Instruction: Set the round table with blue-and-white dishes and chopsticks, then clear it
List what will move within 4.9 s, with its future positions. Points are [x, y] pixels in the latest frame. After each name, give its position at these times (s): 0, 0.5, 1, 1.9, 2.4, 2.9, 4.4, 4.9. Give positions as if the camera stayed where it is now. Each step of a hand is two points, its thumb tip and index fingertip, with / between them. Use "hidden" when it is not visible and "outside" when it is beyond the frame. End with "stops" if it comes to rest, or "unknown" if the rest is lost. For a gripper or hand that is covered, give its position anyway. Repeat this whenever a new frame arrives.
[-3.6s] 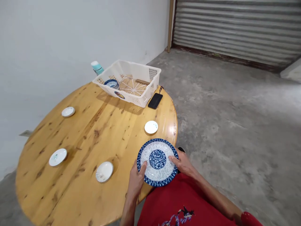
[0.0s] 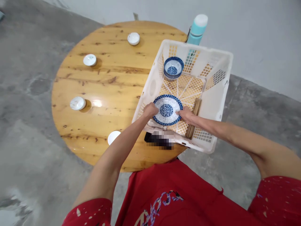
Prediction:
right hand: [175, 112]/[177, 111] [180, 104]/[183, 104] unknown

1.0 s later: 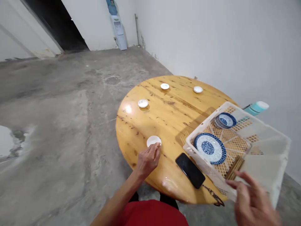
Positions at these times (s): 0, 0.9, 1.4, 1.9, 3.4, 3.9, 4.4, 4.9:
left hand: [159, 149]/[162, 145] [75, 146]/[81, 146] [70, 117]/[73, 120] [86, 87]/[88, 90] [152, 61]/[152, 64] [165, 64]/[164, 67] [182, 70]/[181, 72] [198, 85]/[196, 85]

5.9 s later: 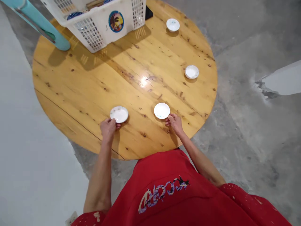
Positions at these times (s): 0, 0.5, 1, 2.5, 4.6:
small white saucer: [119, 114] [156, 110] [160, 111] [161, 111] [214, 76]
small white saucer: [162, 111] [165, 110] [161, 112] [162, 113] [218, 74]
left hand: [115, 120]/[116, 121] [152, 113]/[152, 116] [156, 111]/[155, 115] [157, 114]/[158, 116] [217, 76]/[214, 80]
right hand: [168, 115]/[167, 115] [171, 111]/[168, 115] [170, 112]/[167, 113] [168, 115]/[166, 116] [226, 69]/[225, 73]

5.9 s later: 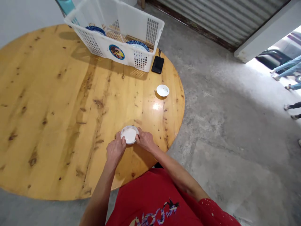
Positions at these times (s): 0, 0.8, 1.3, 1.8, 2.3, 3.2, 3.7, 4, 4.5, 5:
small white saucer: [130, 134] [148, 142] [198, 131] [201, 125] [181, 96] [162, 87] [162, 88] [165, 88] [187, 73] [198, 57]
small white saucer: [130, 136] [148, 143] hidden hidden hidden hidden hidden hidden hidden hidden
left hand: [123, 138]/[120, 135] [141, 142]/[140, 139] [192, 131]/[189, 130] [196, 127]/[195, 129] [177, 99]/[174, 100] [160, 91]/[155, 92] [160, 89]/[157, 93] [163, 89]/[160, 91] [186, 74]/[182, 79] [198, 56]/[194, 63]
right hand: [137, 136]/[137, 129] [154, 143]/[153, 143] [202, 134]/[197, 130] [206, 128]/[200, 126] [185, 97]/[181, 97] [167, 87]/[162, 84] [165, 86]/[163, 88] [166, 87]/[165, 90] [188, 75]/[185, 77] [197, 59]/[194, 63]

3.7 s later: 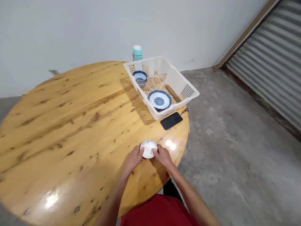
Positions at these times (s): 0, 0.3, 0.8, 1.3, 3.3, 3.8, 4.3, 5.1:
small white saucer: [149, 149] [150, 151] [187, 159] [216, 153] [154, 77] stops
left hand: [144, 148]/[144, 148] [147, 151]/[147, 149] [187, 159]/[182, 158] [219, 153]/[211, 153] [154, 78]/[154, 79] [154, 78]/[155, 79] [159, 80]/[160, 83] [154, 123]/[152, 125]
right hand: [154, 150]/[155, 148] [154, 152]/[153, 152] [192, 161]/[189, 158] [219, 153]/[214, 153] unknown

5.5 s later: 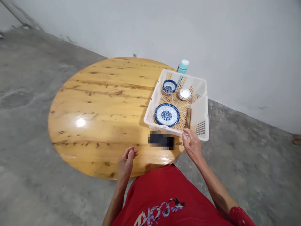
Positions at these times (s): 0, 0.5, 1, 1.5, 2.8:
left hand: [134, 149]/[135, 148] [132, 162]/[134, 160] [143, 169]/[145, 167] [150, 176]/[153, 172] [121, 173]/[125, 169]
right hand: [185, 135]/[183, 130] [180, 140]/[181, 130] [181, 142]/[182, 131] [181, 143]/[182, 132] [177, 141]/[182, 131]

